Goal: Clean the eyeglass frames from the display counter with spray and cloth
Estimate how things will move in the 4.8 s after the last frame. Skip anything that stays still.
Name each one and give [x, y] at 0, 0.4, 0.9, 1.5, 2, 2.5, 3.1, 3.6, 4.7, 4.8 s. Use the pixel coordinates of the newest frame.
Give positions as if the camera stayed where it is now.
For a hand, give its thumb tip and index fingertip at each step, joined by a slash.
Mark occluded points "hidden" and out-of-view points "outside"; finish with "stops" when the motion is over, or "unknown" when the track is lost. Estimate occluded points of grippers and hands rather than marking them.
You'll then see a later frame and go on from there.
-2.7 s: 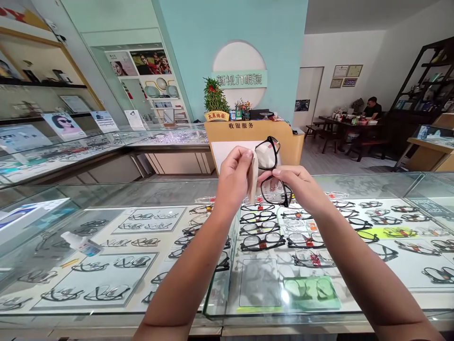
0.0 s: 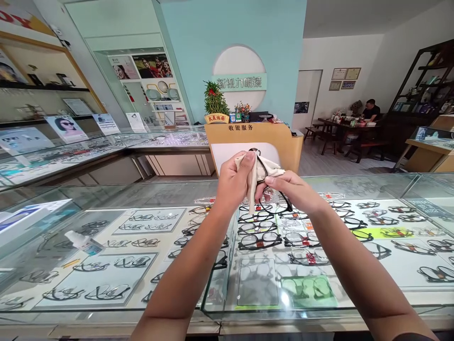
black eyeglasses with red tag: [270, 182] [274, 177] [273, 179] [283, 156] [276, 160] [278, 159] [281, 157] [278, 158] [284, 156] [283, 156]
beige cleaning cloth: [257, 172] [262, 168] [263, 170] [264, 186] [266, 188] [271, 185] [274, 179] [271, 183] [276, 181] [276, 178]
left hand: [257, 151]/[254, 170] [272, 178]/[266, 165] [256, 151]/[259, 168] [263, 161]/[268, 176] [277, 167]/[274, 181] [283, 185]/[278, 181] [290, 185]/[284, 171] [285, 170]/[279, 170] [293, 185]/[286, 174] [295, 181]/[284, 176]
right hand: [262, 179]/[257, 201] [271, 172]/[265, 197] [268, 174]/[262, 197] [290, 153]/[271, 161] [281, 157]/[261, 161] [285, 153]/[264, 163] [288, 149]/[266, 157] [282, 153]/[261, 160] [291, 148]/[271, 162] [290, 149]/[269, 163]

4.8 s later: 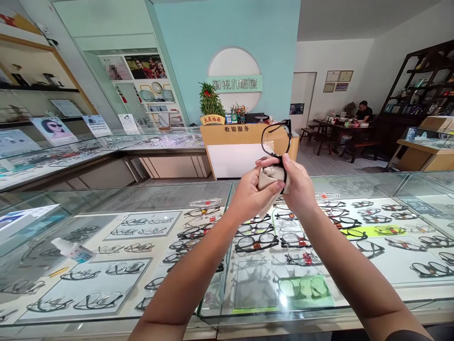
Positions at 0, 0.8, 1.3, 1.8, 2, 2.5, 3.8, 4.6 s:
black eyeglasses with red tag: [277, 158] [278, 158] [281, 159] [274, 161] [276, 162] [290, 150] [278, 170] [259, 147]
beige cleaning cloth: [270, 180] [273, 188] [272, 182] [266, 184] [264, 186] [243, 179] [235, 174] [225, 166]
left hand: [289, 183]/[279, 178] [271, 168]/[268, 187] [284, 186]/[283, 170] [275, 167]/[273, 167] [266, 161]/[267, 176] [245, 152]/[253, 159] [266, 181]/[253, 144] [250, 159]/[229, 137]
right hand: [283, 152]/[263, 165] [284, 153]/[265, 163] [287, 149]/[267, 159] [275, 158]/[253, 164] [275, 157]/[254, 161] [300, 142]/[277, 151] [305, 145]/[289, 162] [280, 160]/[290, 139]

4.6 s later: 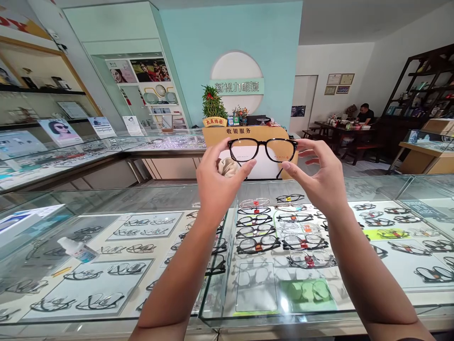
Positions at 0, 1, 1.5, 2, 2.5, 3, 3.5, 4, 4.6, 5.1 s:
left hand: [253, 162]/[233, 140] [258, 163]/[236, 145] [259, 165]/[236, 143] [259, 163]/[237, 143] [257, 163]/[237, 144] [252, 161]/[236, 144] [252, 164]/[239, 147] [253, 163]/[237, 147] [258, 165]/[239, 149] [250, 160]/[230, 135]
right hand: [283, 163]/[292, 142] [281, 164]/[288, 145] [280, 166]/[285, 149] [280, 166]/[284, 149] [281, 165]/[285, 149] [283, 163]/[287, 145] [288, 161]/[291, 140] [289, 162]/[291, 142] [289, 163]/[290, 144] [292, 160]/[296, 132]

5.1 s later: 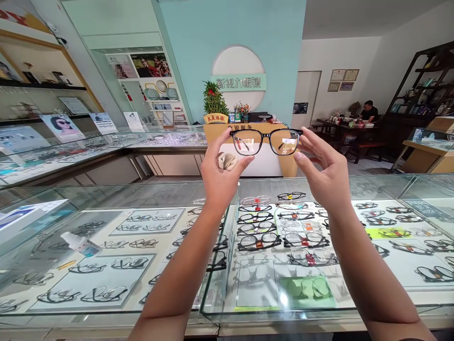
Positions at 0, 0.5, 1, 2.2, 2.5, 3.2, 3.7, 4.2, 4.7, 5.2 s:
black eyeglasses with red tag: [265, 141] [271, 144] [273, 147] [275, 154] [277, 155] [274, 156] [278, 158] [277, 153] [276, 160] [279, 163]
beige cleaning cloth: [227, 162] [235, 166] [237, 170] [240, 169] [242, 169] [241, 170] [247, 172] [246, 172] [250, 173] [251, 174]
left hand: [252, 156]/[232, 130] [261, 161]/[236, 131] [265, 164]/[234, 134] [266, 162]/[243, 135] [270, 164]/[246, 138] [270, 167]/[243, 135] [275, 169]/[250, 145] [269, 162]/[249, 146] [276, 171]/[255, 143] [279, 176]/[260, 144]
right hand: [295, 156]/[300, 128] [308, 145]/[306, 134] [314, 142]/[309, 136] [312, 148]/[304, 145] [314, 151]/[306, 146] [308, 151]/[302, 148] [301, 151]/[294, 151] [310, 147]/[302, 144] [288, 161]/[283, 157] [286, 166]/[282, 168]

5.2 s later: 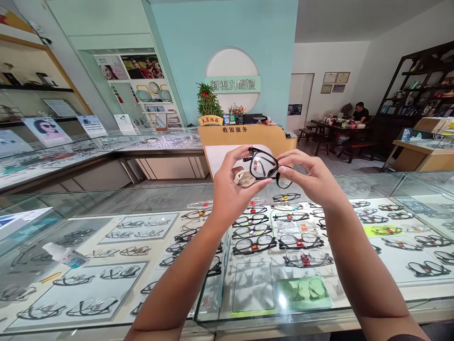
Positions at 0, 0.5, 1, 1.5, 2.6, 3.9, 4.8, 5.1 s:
black eyeglasses with red tag: [271, 167] [275, 172] [267, 158] [261, 159] [257, 266] stops
beige cleaning cloth: [243, 178] [246, 179] [246, 181] [244, 182] [254, 251] [254, 239] [245, 216] [245, 216]
dark eyeglasses with red tag: [254, 244] [254, 244] [254, 244] [254, 244] [254, 244] [263, 243] [262, 217] [264, 213]
left hand: [271, 180]/[251, 148] [278, 188]/[256, 149] [271, 171]/[268, 171] [267, 169]/[258, 168] [255, 262]/[253, 264] [258, 247]/[254, 246] [262, 213]/[258, 216] [264, 212]/[260, 214]
right hand: [277, 169]/[274, 171] [279, 173]/[278, 176] [271, 167]/[267, 167] [264, 175]/[255, 168] [294, 194]/[299, 209] [288, 197]/[290, 212] [281, 206]/[288, 217] [268, 218]/[270, 220]

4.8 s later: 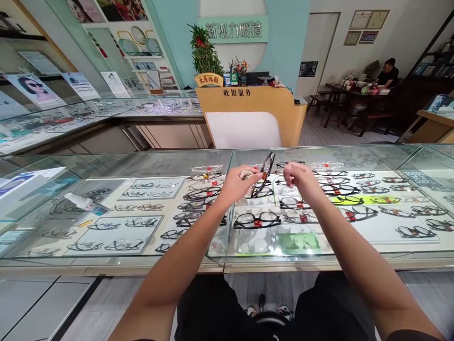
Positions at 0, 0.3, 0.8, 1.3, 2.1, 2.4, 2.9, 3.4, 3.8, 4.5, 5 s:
beige cleaning cloth: [246, 176] [246, 176] [247, 178] [245, 174] [245, 177] [247, 177] [231, 174] [252, 183] [239, 185] [126, 221] [150, 217]
dark eyeglasses with red tag: [264, 175] [266, 170] [265, 169] [264, 167] [263, 173] [265, 174] [235, 151] [274, 168] [287, 166] stops
left hand: [264, 174]/[259, 177] [266, 172]/[262, 174] [263, 171]/[263, 172] [260, 169]/[259, 170] [264, 173]/[262, 177] [266, 174]/[264, 178] [237, 154]/[238, 158] [271, 178]/[270, 180] [254, 181]/[253, 178] [135, 224]/[133, 222] [148, 215]/[150, 210]
right hand: [284, 166]/[290, 178] [270, 178]/[271, 180] [271, 178]/[275, 182] [299, 156]/[298, 159] [275, 177]/[274, 165] [273, 178]/[274, 164] [273, 180]/[281, 179] [260, 188]/[258, 171] [270, 181]/[268, 166] [271, 182]/[271, 167] [272, 180]/[271, 166]

